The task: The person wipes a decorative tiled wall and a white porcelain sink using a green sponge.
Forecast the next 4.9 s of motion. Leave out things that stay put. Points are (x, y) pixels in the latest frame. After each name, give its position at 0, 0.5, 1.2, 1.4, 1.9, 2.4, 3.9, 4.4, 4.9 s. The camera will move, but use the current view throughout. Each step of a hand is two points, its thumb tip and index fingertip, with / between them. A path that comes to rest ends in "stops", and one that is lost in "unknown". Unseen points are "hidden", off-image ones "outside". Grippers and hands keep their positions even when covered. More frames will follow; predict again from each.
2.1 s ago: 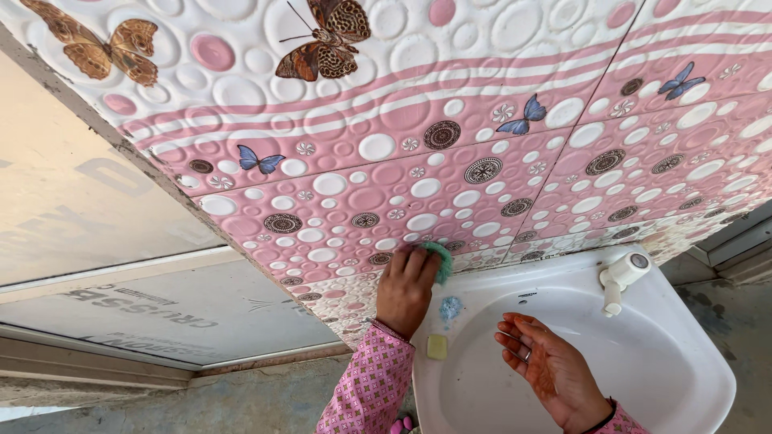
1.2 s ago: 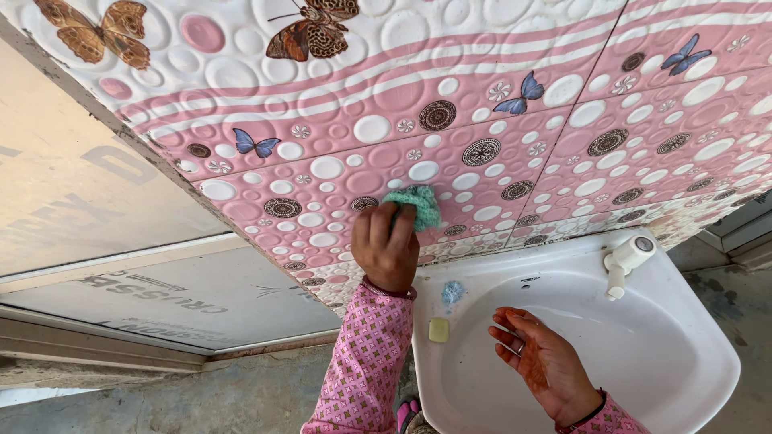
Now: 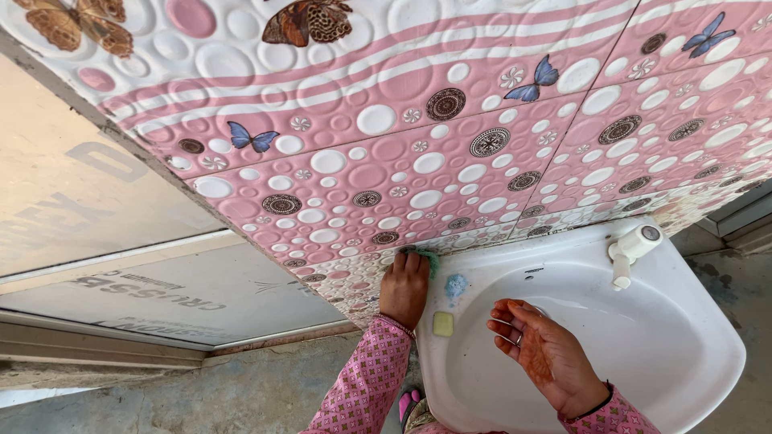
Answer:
green scrubbing sponge: (427, 260) (463, 251) (474, 250) (479, 249) (451, 252) (470, 233) (492, 219) (483, 220) (490, 212)
left hand: (420, 275)/(422, 265) (451, 256)/(455, 241) (453, 284)/(469, 252) (457, 285)/(470, 268) (331, 228)/(342, 215) (355, 202)/(359, 194) (336, 239)/(343, 228) (360, 234)/(366, 220) (351, 227)/(368, 206)
right hand: (519, 306)/(502, 307) (501, 306)/(484, 304) (489, 263)/(468, 264) (479, 255)/(479, 259) (456, 253)/(455, 251) (480, 235)/(488, 243) (481, 229)/(485, 230) (475, 226)/(484, 219) (487, 224)/(491, 217)

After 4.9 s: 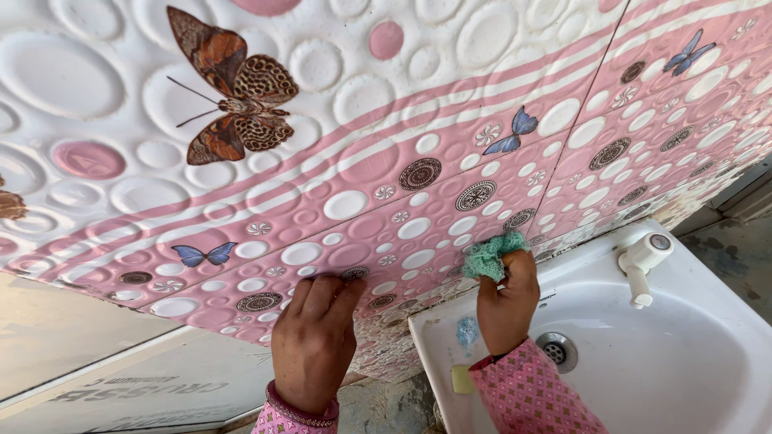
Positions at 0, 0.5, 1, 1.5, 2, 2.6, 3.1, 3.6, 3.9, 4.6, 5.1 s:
green scrubbing sponge: (493, 256) (519, 261) (515, 269) (512, 270) (524, 249) (518, 257) (494, 280) (484, 289) (467, 278) (469, 293) (447, 327)
left hand: (342, 307)/(359, 282) (344, 304)/(363, 280) (485, 323)/(514, 281) (477, 322)/(499, 275) (462, 343)/(494, 310) (446, 359)/(464, 334) (422, 371)/(436, 344) (406, 376)/(417, 351) (400, 381)/(414, 352) (384, 394)/(399, 369) (456, 359)/(443, 307)
right hand: (492, 268)/(496, 262) (515, 267)/(529, 257) (515, 264)/(525, 256) (507, 268)/(515, 266) (523, 249)/(535, 248) (515, 260)/(523, 255) (493, 288)/(500, 279) (492, 296)/(490, 287) (474, 298)/(469, 285) (465, 301)/(472, 292) (453, 337)/(447, 332)

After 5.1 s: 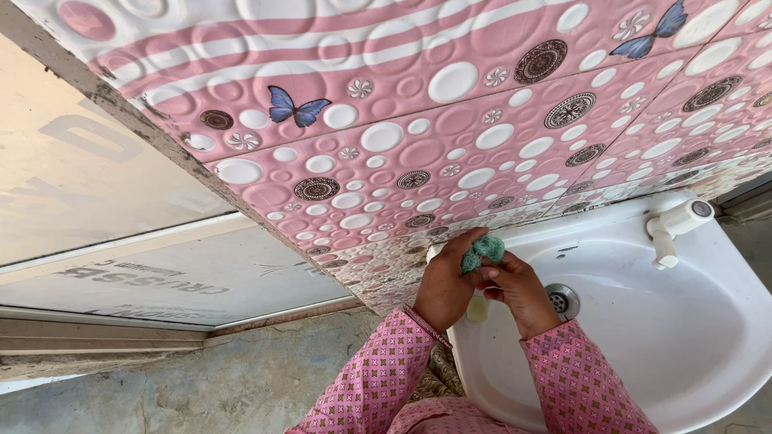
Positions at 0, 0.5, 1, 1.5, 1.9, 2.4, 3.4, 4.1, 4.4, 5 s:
green scrubbing sponge: (482, 252) (506, 274) (554, 275) (563, 284) (543, 293) (543, 307) (482, 239) (489, 223) (490, 224) (486, 237)
left hand: (495, 274)/(485, 228) (506, 289)/(506, 248) (602, 299)/(590, 245) (603, 320)/(591, 258) (541, 306)/(548, 275) (537, 315)/(557, 280) (478, 250)/(474, 222) (481, 231)/(477, 225) (478, 242)/(482, 229) (478, 254)/(484, 242)
right hand: (484, 265)/(477, 262) (523, 260)/(504, 285) (571, 264)/(549, 264) (556, 293)/(537, 286) (539, 296)/(522, 289) (544, 288)/(524, 283) (590, 233)/(584, 216) (529, 248)/(511, 235) (505, 256)/(488, 244) (496, 254)/(488, 235)

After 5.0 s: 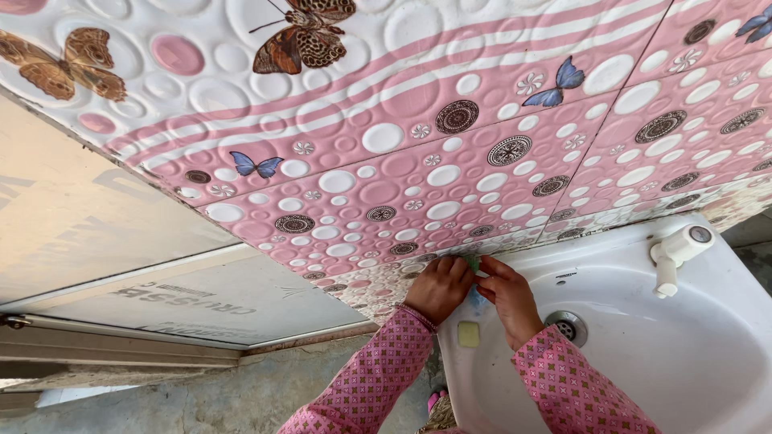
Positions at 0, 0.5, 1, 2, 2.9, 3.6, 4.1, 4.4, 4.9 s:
green scrubbing sponge: (470, 262) (450, 263) (446, 265) (537, 240) (521, 235) (543, 211) (564, 225) (570, 226) (596, 197)
left hand: (463, 279)/(468, 267) (442, 276)/(447, 263) (434, 280)/(439, 257) (417, 292)/(433, 275) (446, 279)/(463, 252) (458, 299)/(470, 296) (481, 300)/(492, 291) (504, 313)/(515, 306) (533, 329)/(546, 321)
right hand: (486, 277)/(480, 259) (467, 291)/(468, 267) (458, 288)/(462, 267) (525, 248)/(535, 243) (515, 240)/(524, 237) (540, 216)/(552, 219) (561, 222)/(576, 226) (564, 224)/(562, 219) (591, 203)/(581, 199)

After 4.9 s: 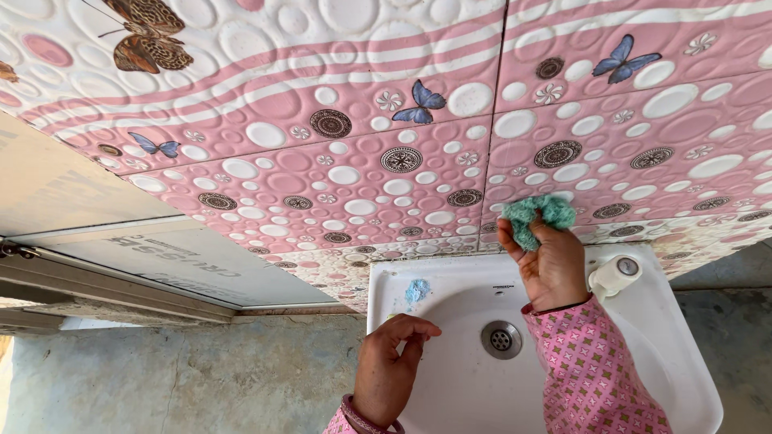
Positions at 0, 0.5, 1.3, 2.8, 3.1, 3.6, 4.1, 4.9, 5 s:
green scrubbing sponge: (538, 217) (516, 219) (518, 229) (504, 252) (537, 191) (586, 209) (574, 215) (564, 243) (581, 222)
left hand: (421, 336)/(434, 331) (421, 362)/(447, 347) (481, 326)/(492, 316) (492, 259)/(497, 249) (526, 220)/(535, 196) (567, 218)/(575, 196) (559, 220)/(570, 198) (561, 261)/(564, 255) (568, 242)/(578, 217)
right hand: (531, 223)/(523, 217) (514, 220)/(508, 210) (517, 225)/(508, 222) (522, 266)/(510, 237) (551, 217)/(549, 212) (597, 211)/(601, 195) (578, 230)/(582, 200) (577, 258)/(577, 254) (586, 240)/(593, 237)

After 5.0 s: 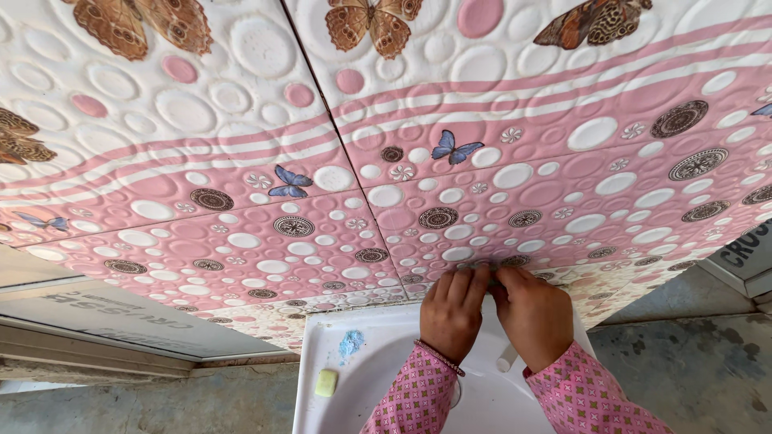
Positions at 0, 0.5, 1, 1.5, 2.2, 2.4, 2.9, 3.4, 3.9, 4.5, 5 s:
green scrubbing sponge: (487, 270) (482, 280) (497, 281) (517, 267) (536, 264) (557, 245) (542, 244) (529, 243) (493, 271) (467, 276) (451, 274)
left hand: (475, 290)/(480, 266) (480, 298)/(480, 293) (499, 297)/(502, 288) (514, 284)/(523, 262) (550, 290)/(550, 279) (577, 269)/(575, 253) (593, 261)/(591, 247) (531, 267)/(534, 255) (499, 292)/(495, 288) (459, 290)/(466, 272) (433, 278)/(439, 260)
right hand: (496, 286)/(501, 284) (494, 299)/(495, 300) (514, 289)/(515, 291) (536, 278)/(536, 275) (560, 282)/(562, 277) (591, 271)/(592, 261) (603, 266)/(599, 258) (544, 262)/(544, 260) (513, 282)/(513, 286) (481, 283)/(479, 282) (460, 267)/(444, 251)

